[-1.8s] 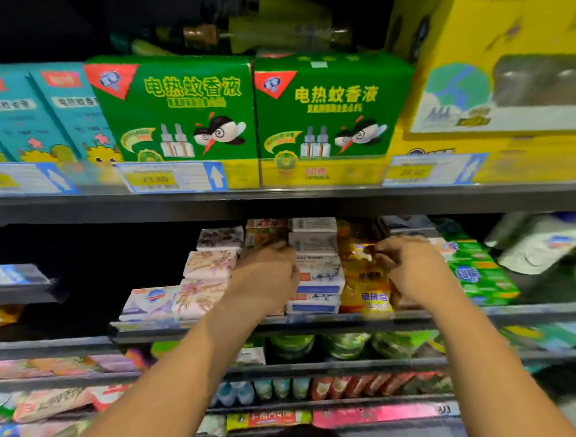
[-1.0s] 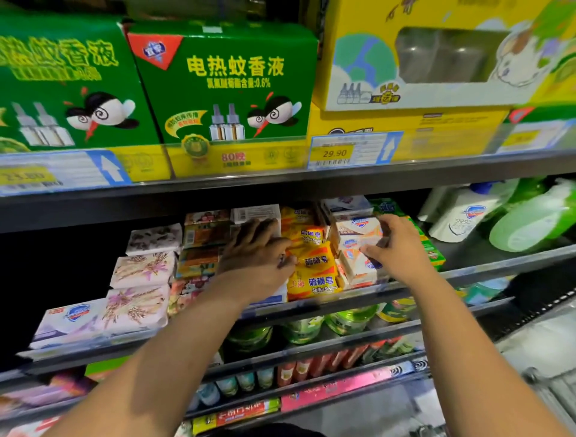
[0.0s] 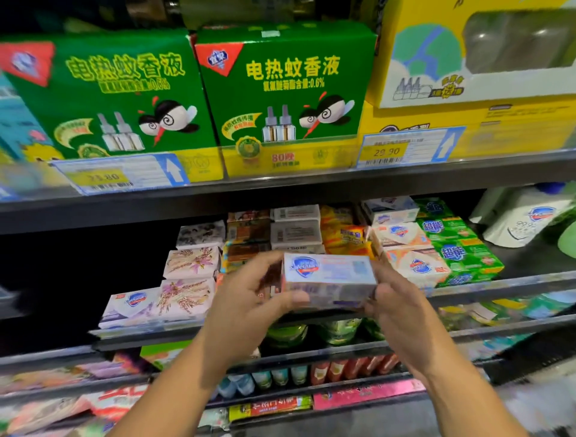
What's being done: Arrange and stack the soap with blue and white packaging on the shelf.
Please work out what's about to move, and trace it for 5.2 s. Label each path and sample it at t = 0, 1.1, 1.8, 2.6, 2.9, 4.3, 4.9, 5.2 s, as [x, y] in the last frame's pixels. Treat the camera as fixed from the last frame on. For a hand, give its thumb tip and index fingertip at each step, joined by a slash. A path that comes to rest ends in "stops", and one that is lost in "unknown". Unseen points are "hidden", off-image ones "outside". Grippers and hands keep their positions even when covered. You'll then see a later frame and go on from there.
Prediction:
white and orange Safeguard soap box: [328, 278] [224, 301] [167, 305] [103, 334] [80, 333] [137, 273] [153, 280] [159, 271]
left hand: [307, 292]/[303, 252] [220, 335]/[210, 281] [148, 316]/[131, 293] [125, 370]/[128, 318] [67, 365]/[88, 324] [126, 293]/[124, 266] [143, 284]/[140, 256] [144, 276]/[155, 263]
right hand: [363, 286]/[342, 263] [256, 289]/[251, 273] [188, 323]/[199, 261] [87, 344]/[115, 271] [85, 331]/[118, 280] [168, 259]/[180, 250] [172, 264]/[181, 242] [174, 265]/[180, 243]

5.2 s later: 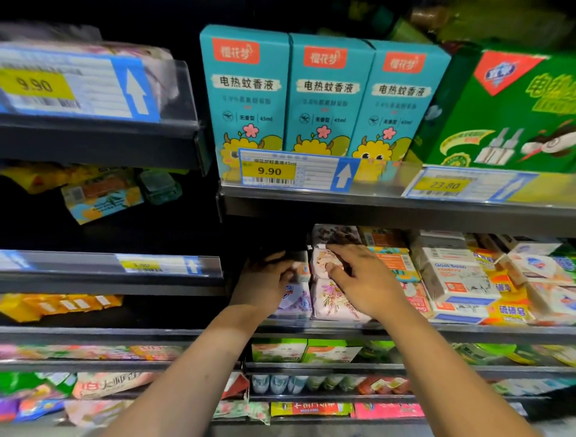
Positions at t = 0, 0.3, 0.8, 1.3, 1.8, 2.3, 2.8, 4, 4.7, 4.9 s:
white and orange Safeguard soap box: [296, 266] [289, 269] [284, 267] stops
blue and white Safeguard soap box: [531, 244] [531, 244] [531, 244] [531, 244] [531, 244] [535, 240] [531, 241] outside outside outside
left hand: [290, 269]/[293, 257] [302, 296]/[293, 270] [298, 320]/[298, 302] [391, 291]/[392, 278] [506, 301]/[478, 249] [513, 300]/[476, 246] [511, 299]/[479, 245] outside outside outside
right hand: [330, 264]/[328, 242] [330, 264]/[328, 243] [329, 262]/[329, 241] [461, 281]/[455, 269] [540, 273]/[546, 267] [525, 267]/[536, 263] [524, 258]/[531, 258] outside outside outside

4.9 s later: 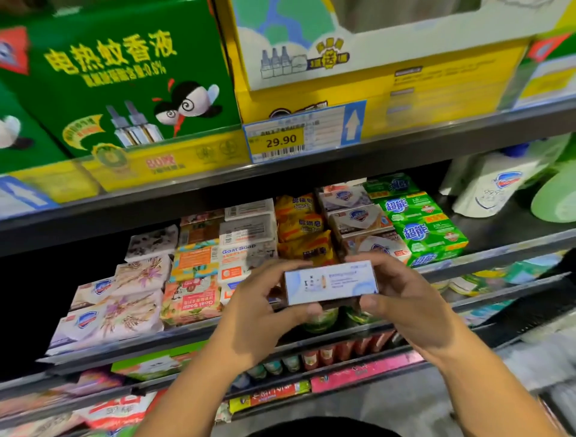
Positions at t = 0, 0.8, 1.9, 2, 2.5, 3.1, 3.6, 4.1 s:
blue and white Safeguard soap box: [330, 283] [343, 273] [362, 312] [359, 302] [344, 311] [206, 281] [79, 289] [95, 261]
left hand: [324, 309]/[318, 261] [336, 297]/[329, 266] [361, 352]/[350, 291] [348, 341]/[336, 282] [324, 286]/[326, 295] [221, 328]/[196, 247] [86, 306]/[73, 275] [92, 278]/[86, 254]
right hand: [356, 310]/[347, 264] [365, 304]/[360, 271] [349, 321]/[368, 252] [367, 309]/[382, 246] [376, 273]/[360, 284] [220, 285]/[237, 250] [124, 274]/[112, 259] [115, 288]/[123, 268]

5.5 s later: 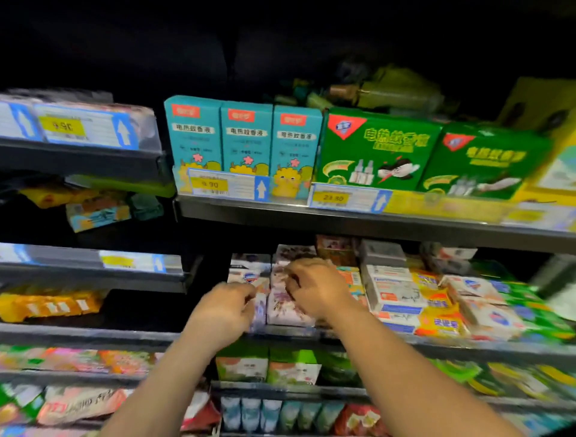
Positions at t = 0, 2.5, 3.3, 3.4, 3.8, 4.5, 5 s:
white and red pomegranate soap box: [455, 252] [463, 254] [535, 302] [537, 302] [499, 339] [358, 311] [308, 306]
left hand: [253, 302]/[255, 292] [423, 282]/[412, 251] [449, 268]/[430, 276] [453, 276]/[449, 263] [498, 353]/[485, 314] [351, 326]/[337, 289] [290, 296]/[286, 281]
right hand: [289, 281]/[288, 274] [453, 264]/[473, 243] [531, 325]/[548, 290] [532, 326]/[552, 294] [530, 331]/[499, 321] [383, 341]/[371, 293] [327, 286]/[325, 277]

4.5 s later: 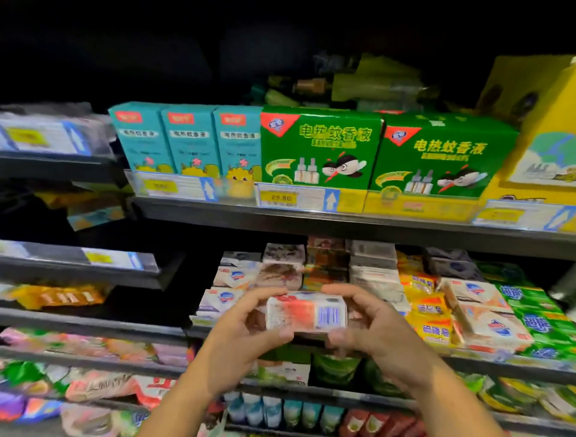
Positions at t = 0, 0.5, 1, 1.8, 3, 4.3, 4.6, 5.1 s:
white and red pomegranate soap box: [306, 313] [263, 304] [228, 289] [239, 290] [244, 327] [239, 243] [237, 238] [241, 247]
left hand: [297, 328]/[289, 289] [245, 294]/[245, 279] [217, 315]/[216, 286] [247, 300]/[236, 261] [220, 317]/[227, 298] [244, 290]/[232, 267] stops
right hand: [324, 345]/[322, 294] [282, 285]/[282, 276] [233, 299]/[246, 270] [228, 326]/[235, 285] [273, 294]/[263, 320] [235, 254]/[249, 227] [241, 248]/[245, 226] [247, 253]/[249, 233]

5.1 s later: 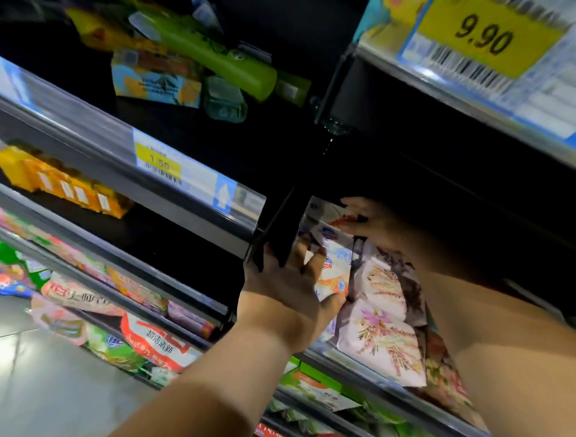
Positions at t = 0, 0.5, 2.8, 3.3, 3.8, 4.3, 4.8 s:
white and red pomegranate soap box: [329, 217] [335, 214] hidden hidden hidden outside outside
right hand: [339, 230]/[343, 203] [346, 236]/[346, 221] outside outside outside outside unknown

